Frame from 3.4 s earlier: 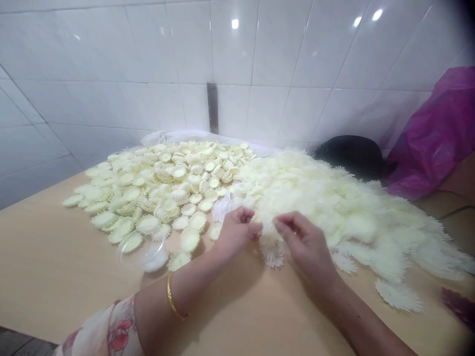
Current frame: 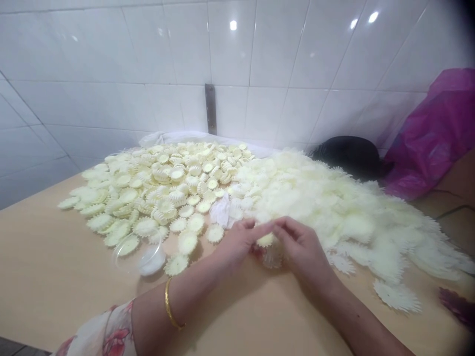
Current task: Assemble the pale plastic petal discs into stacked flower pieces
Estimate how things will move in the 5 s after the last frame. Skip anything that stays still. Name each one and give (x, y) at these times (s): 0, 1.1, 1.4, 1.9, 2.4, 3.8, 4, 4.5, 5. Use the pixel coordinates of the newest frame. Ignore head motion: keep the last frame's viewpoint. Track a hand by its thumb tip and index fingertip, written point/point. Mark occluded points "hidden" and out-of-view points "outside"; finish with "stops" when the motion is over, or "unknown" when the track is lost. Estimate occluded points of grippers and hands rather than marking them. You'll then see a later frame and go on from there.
stack of pale yellow petal discs: (266, 239) (259, 239) (257, 243) (269, 233) (262, 226) (252, 224) (258, 227) (253, 227) (256, 231)
left hand: (275, 224)/(268, 232) (272, 225)/(259, 233) stops
right hand: (273, 224)/(272, 235) (273, 227)/(272, 228) (264, 234)/(267, 234) (275, 221)/(278, 236) (262, 231)/(272, 230) (321, 201)/(318, 213) (308, 208)/(303, 203) (281, 224)/(275, 224) (264, 234)/(264, 234)

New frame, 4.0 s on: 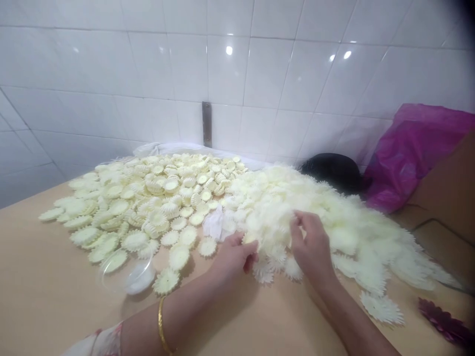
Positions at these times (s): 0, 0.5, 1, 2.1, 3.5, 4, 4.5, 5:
stack of pale yellow petal discs: (251, 240) (247, 240) (249, 245) (250, 241) (249, 245) (252, 247) (262, 244) (264, 242)
right hand: (298, 221)/(293, 217) (273, 237)/(267, 238) (257, 248)/(257, 248) (262, 240)/(269, 253) (283, 231)/(279, 230) (259, 247)/(259, 252) (268, 236)/(270, 249) (271, 233)/(274, 246)

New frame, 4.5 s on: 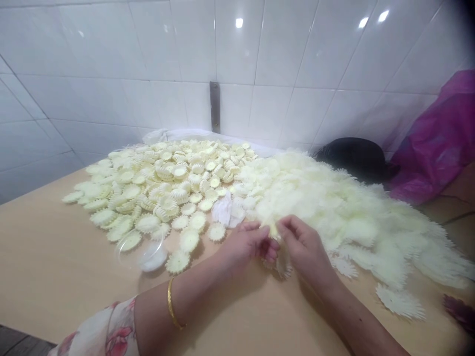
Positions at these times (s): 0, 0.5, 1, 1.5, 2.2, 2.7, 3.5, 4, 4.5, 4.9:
left hand: (273, 229)/(273, 235) (272, 231)/(263, 229) (276, 234)/(264, 237) (280, 230)/(269, 238) (274, 232)/(266, 238) (277, 229)/(269, 236) (275, 235)/(269, 238) (277, 232)/(265, 236) (276, 231)/(269, 230) (276, 234)/(262, 233)
right hand: (278, 223)/(280, 236) (281, 220)/(284, 233) (272, 226)/(275, 237) (306, 207)/(304, 226) (313, 206)/(312, 207) (279, 223)/(280, 224) (274, 223)/(276, 227) (270, 229)/(268, 238) (277, 223)/(278, 227) (272, 230)/(273, 229)

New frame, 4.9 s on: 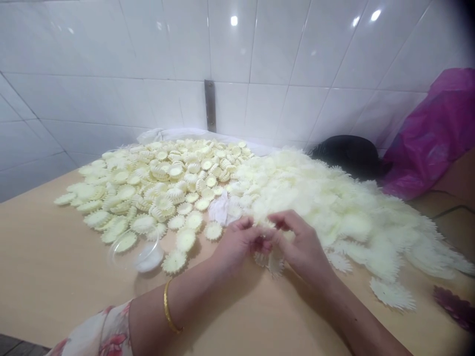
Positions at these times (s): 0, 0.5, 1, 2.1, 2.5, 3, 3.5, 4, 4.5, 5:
left hand: (271, 231)/(258, 231) (275, 233)/(264, 238) (279, 233)/(278, 242) (270, 229)/(259, 234) (264, 215)/(270, 234) (272, 230)/(267, 233) (268, 225)/(264, 234) (271, 235)/(272, 221) (250, 259)/(244, 254) (158, 282)/(118, 305)
right hand: (268, 228)/(269, 226) (274, 220)/(283, 238) (284, 210)/(287, 231) (272, 226)/(272, 231) (273, 228)/(271, 237) (277, 221)/(278, 231) (275, 222)/(277, 230) (277, 221)/(278, 217) unknown

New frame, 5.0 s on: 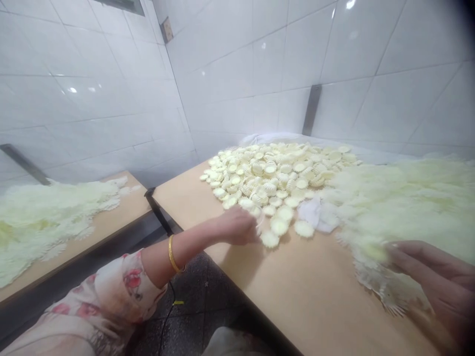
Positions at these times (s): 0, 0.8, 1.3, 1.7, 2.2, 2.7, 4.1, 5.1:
stack of pale yellow petal discs: hidden (391, 251) (380, 253) (399, 252) (374, 249) (368, 247) (398, 242) (381, 238)
left hand: (263, 240)/(244, 240) (380, 282)/(428, 284) (382, 246)/(361, 250) (321, 230)/(313, 238) (272, 246)/(249, 239) (309, 242)/(317, 240) (399, 237)/(376, 247) (387, 233)/(374, 236)

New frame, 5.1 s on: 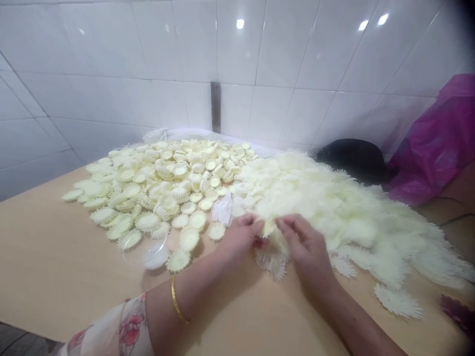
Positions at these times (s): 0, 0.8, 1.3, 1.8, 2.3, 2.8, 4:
stack of pale yellow petal discs: (267, 228) (269, 243) (272, 229) (270, 229) (260, 226) (255, 220) (271, 231)
left hand: (270, 223)/(264, 227) (280, 227)/(267, 241) (273, 231)/(267, 234) (271, 233)/(257, 237) (262, 230)/(251, 233) (265, 221)/(259, 230) (273, 223)/(262, 228)
right hand: (279, 225)/(275, 229) (274, 226)/(270, 231) (285, 220)/(287, 232) (299, 215)/(294, 221) (319, 205)/(316, 211) (279, 213)/(274, 212) (276, 220)/(282, 235)

